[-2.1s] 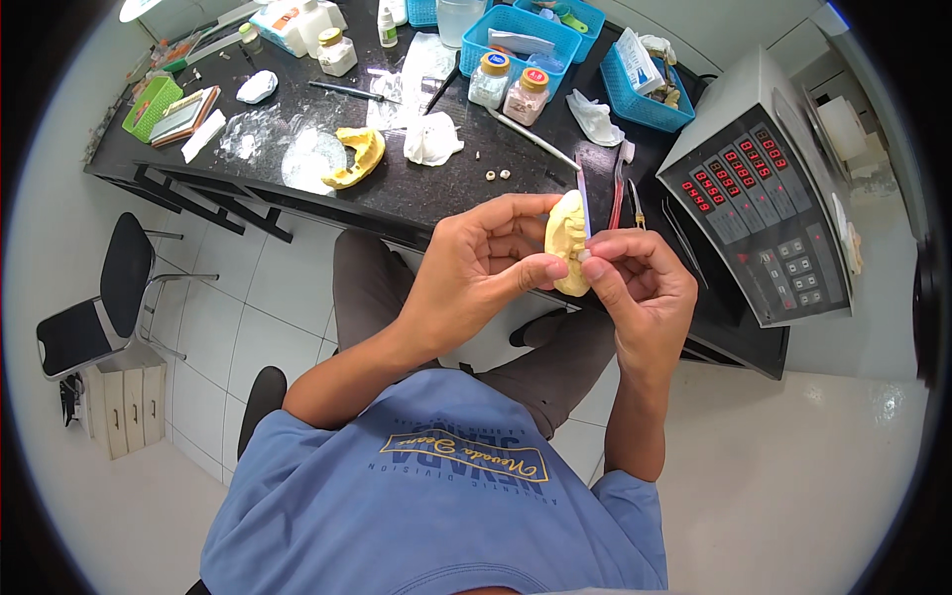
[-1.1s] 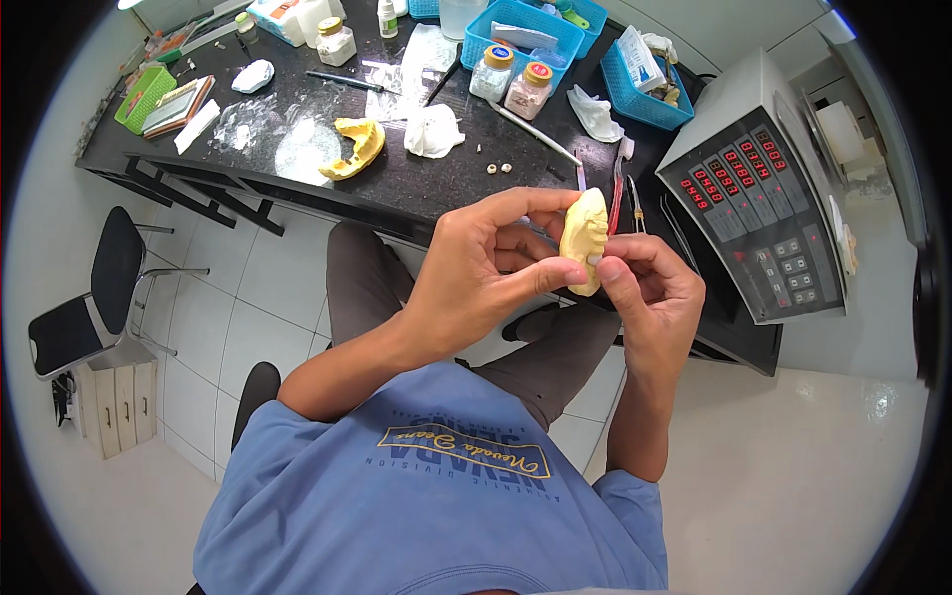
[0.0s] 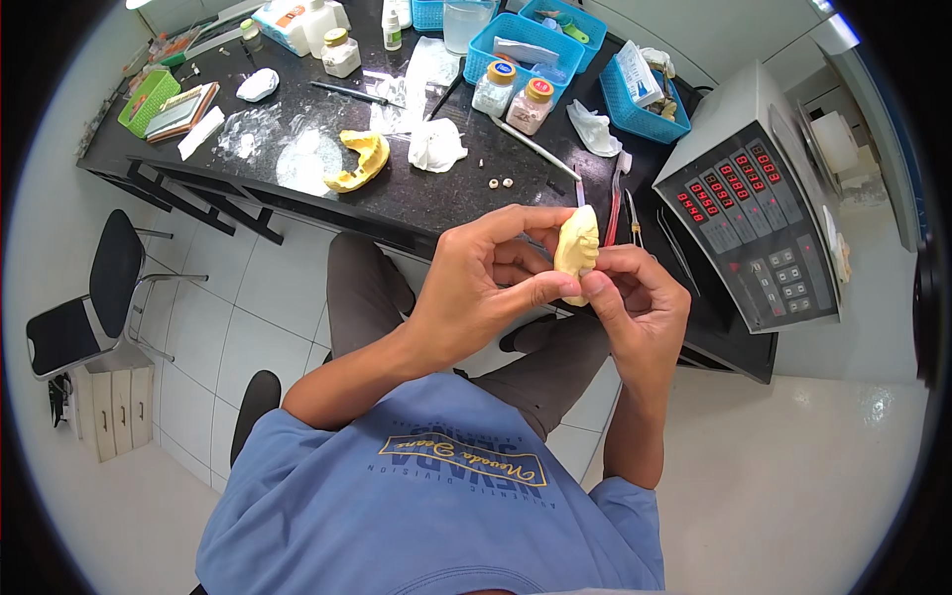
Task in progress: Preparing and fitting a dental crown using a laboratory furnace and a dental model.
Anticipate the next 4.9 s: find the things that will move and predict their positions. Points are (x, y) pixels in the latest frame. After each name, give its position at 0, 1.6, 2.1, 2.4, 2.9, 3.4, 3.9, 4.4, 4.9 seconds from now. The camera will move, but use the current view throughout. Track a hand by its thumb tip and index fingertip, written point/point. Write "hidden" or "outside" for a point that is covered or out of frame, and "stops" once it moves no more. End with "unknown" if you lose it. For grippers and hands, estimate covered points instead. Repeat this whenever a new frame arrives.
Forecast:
pale yellow partial dental model: (577, 250) (571, 263) (562, 262) (560, 285) (555, 243) (579, 7) (561, 22) stops
left hand: (573, 277)/(571, 211) (563, 281)/(564, 218) (554, 283)/(555, 206) (553, 304)/(557, 210) (553, 270)/(559, 203) (510, 288)/(525, 242) (463, 310)/(476, 293) (433, 305)/(445, 292) (396, 293)/(398, 275)
right hand: (587, 271)/(587, 264) (585, 283)/(593, 258) (569, 292)/(601, 272) (564, 313)/(598, 302) (564, 280)/(590, 263) (626, 39)/(625, 39) (585, 32)/(601, 30) (596, 40)/(611, 30) (605, 220)/(609, 206)

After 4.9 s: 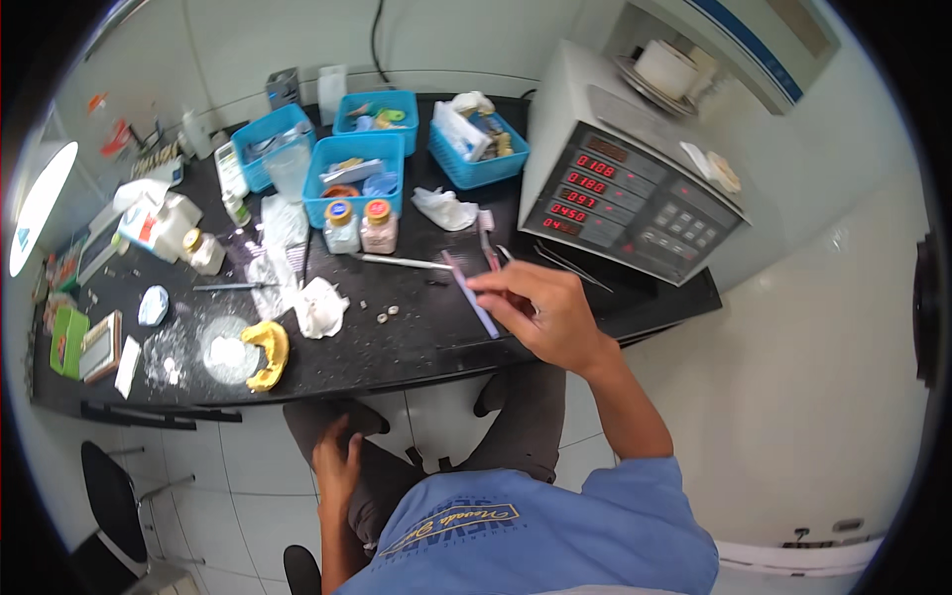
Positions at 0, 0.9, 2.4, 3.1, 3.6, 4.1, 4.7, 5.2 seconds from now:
yellow full-arch dental model: (272, 356) (272, 356) (272, 356) (272, 356) (276, 351) (271, 350) (176, 222) (137, 155)
small dental crown: hidden hidden hidden hidden hidden (355, 277) (179, 100) (107, 131)
left hand: (358, 432)/(351, 416) (317, 422)/(284, 408) (344, 442)/(328, 434) (268, 444)/(265, 434) (300, 390)/(267, 364) (289, 378)/(272, 365) (201, 286)/(191, 253) (156, 234)/(157, 177)
right hand: (483, 301)/(480, 287) (595, 274)/(591, 273) (614, 285)/(610, 291) (406, 300)/(409, 293) (384, 312)/(387, 302) (378, 286)/(376, 283) (243, 149)/(244, 145) (188, 170)/(186, 149)

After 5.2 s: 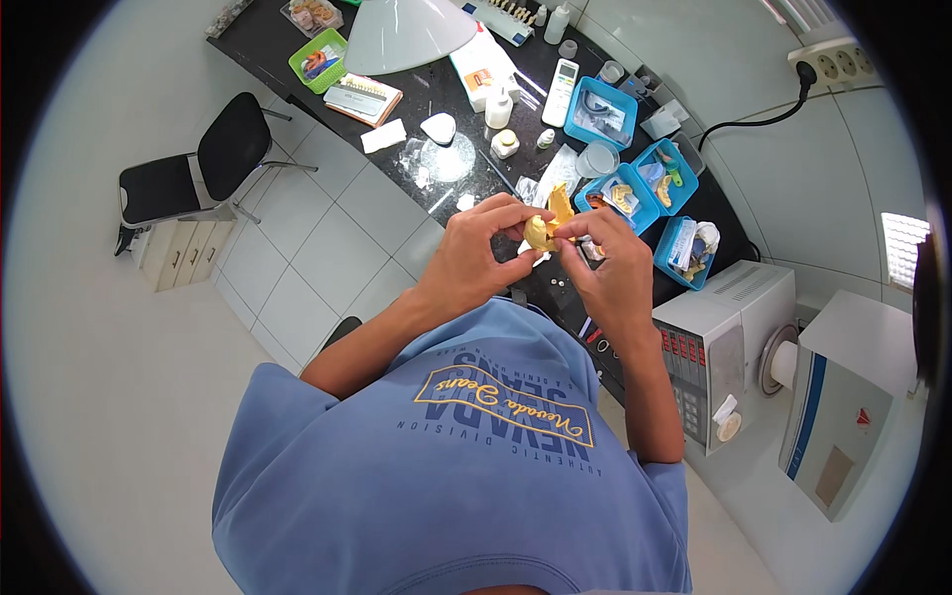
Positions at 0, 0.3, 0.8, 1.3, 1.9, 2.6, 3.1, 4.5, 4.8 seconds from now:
yellow full-arch dental model: (552, 223) (551, 224) (552, 220) (556, 219) (559, 218) (584, 222) (587, 230) (420, 172) (343, 132)
small dental crown: (553, 235) (554, 236) (557, 233) (560, 234) (561, 232) (572, 224) (575, 235) hidden hidden
left hand: (531, 253)/(548, 214) (532, 253)/(554, 207) (533, 253)/(559, 207) (536, 252)/(563, 207) (545, 249)/(561, 211) (565, 254)/(570, 210) (567, 258)/(574, 226) (429, 194)/(428, 187) (354, 156)/(356, 149)
right hand: (563, 239)/(570, 229) (561, 239)/(569, 229) (567, 240)/(570, 227) (572, 236)/(577, 226) (572, 241)/(576, 222) (587, 242)/(600, 189) (590, 247)/(601, 198) (443, 207)/(468, 171) (382, 160)/(399, 141)

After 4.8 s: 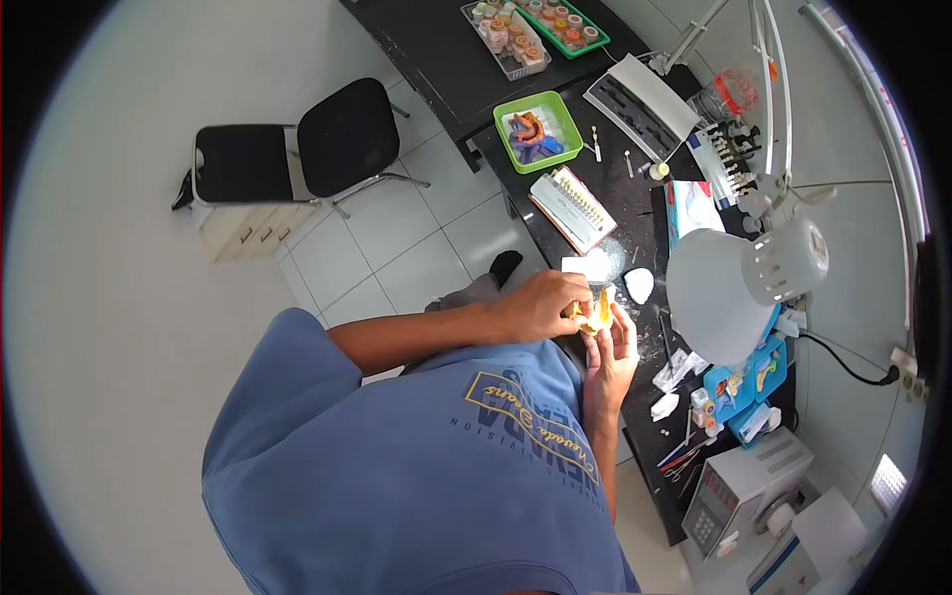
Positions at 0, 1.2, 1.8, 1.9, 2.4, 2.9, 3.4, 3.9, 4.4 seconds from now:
yellow full-arch dental model: (598, 314) (608, 159) (609, 136) (610, 135) (618, 147) stops
small clear plastic bag: hidden hidden (557, 136) (557, 136) (590, 175) (594, 173) (612, 166) (612, 177) (610, 179)
left hand: (582, 321)/(584, 311) (564, 139)/(567, 131) (555, 136)/(560, 128) (557, 138)/(562, 129) (570, 184)/(580, 178) (580, 175)/(586, 171) (616, 168)/(608, 153) (614, 180)/(613, 163) (609, 179)/(611, 164)
right hand: (600, 327)/(615, 304) (621, 203)/(634, 199) (606, 194)/(613, 188) (606, 191)/(613, 187) (601, 189)/(605, 187) (604, 188)/(607, 188) (611, 188)/(615, 192) (614, 188)/(618, 193) (620, 196)/(620, 201)

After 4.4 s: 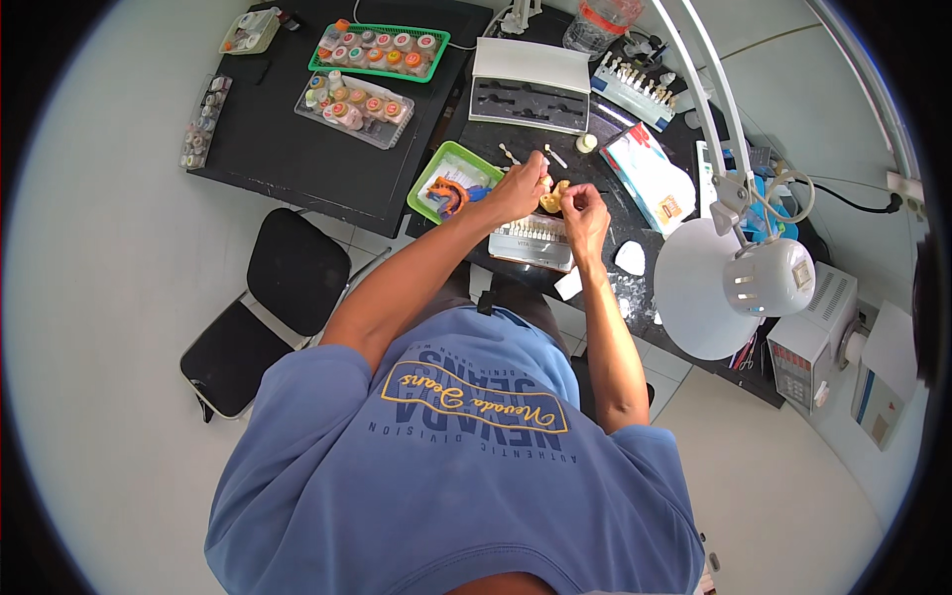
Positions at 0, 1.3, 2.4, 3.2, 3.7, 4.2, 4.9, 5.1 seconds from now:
left hand: (546, 179)/(539, 164) (555, 159)/(549, 154) (562, 175)/(556, 168) (555, 190)/(556, 188) (539, 191)/(541, 184) (544, 194)/(545, 187) stops
right hand: (566, 189)/(569, 191) (584, 174)/(567, 175) (582, 163)/(578, 164) (573, 169)/(568, 195) (581, 186)/(570, 182) (565, 180)/(559, 182) (566, 184)/(568, 178) (588, 198)/(585, 184)

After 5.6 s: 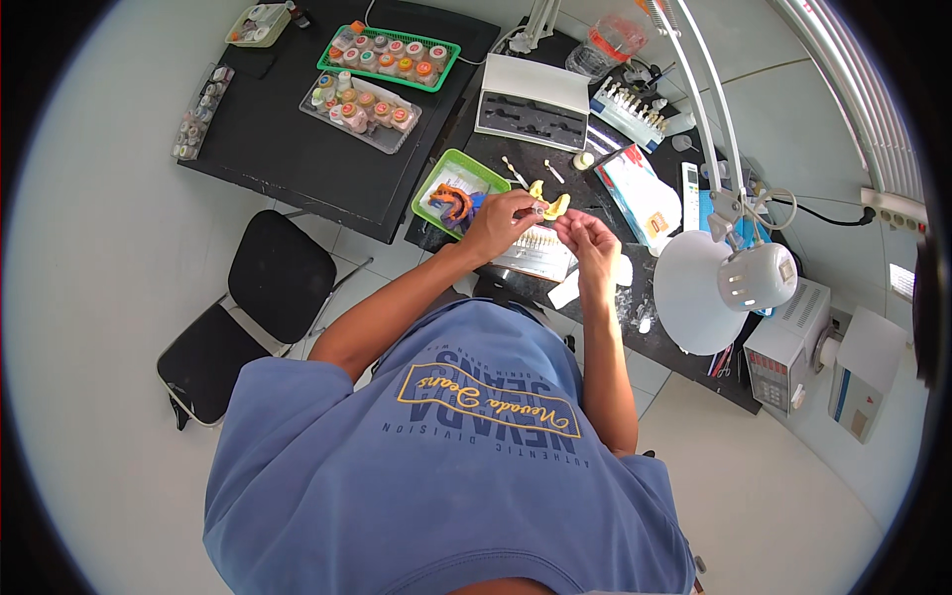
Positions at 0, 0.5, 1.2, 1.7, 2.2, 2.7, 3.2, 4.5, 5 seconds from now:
yellow full-arch dental model: (550, 205) (550, 205) (550, 205) (550, 205) (547, 205) (543, 195) (474, 185) (524, 511) (524, 511)
lime green plastic basket: (460, 195) (460, 195) (460, 195) (460, 195) (460, 195) (461, 196) (465, 198) (515, 523) (490, 577)
small clear plastic bag: (540, 214) (547, 217) (548, 217) (545, 221) (469, 186) hidden hidden hidden hidden
left hand: (537, 215)/(542, 205) (546, 219)/(546, 211) (544, 223)/(545, 213) (543, 223)/(546, 217) (476, 193)/(470, 183) (430, 181)/(418, 168) (434, 191)/(431, 178) (521, 496)/(533, 487) (505, 567)/(513, 558)
right hand: (576, 213)/(568, 210) (557, 214)/(557, 209) (554, 219)/(556, 197) (554, 220)/(554, 211) (564, 208)/(568, 186) (541, 208)/(550, 196) (485, 193)/(494, 192) (491, 526)/(502, 520) (467, 564)/(475, 564)

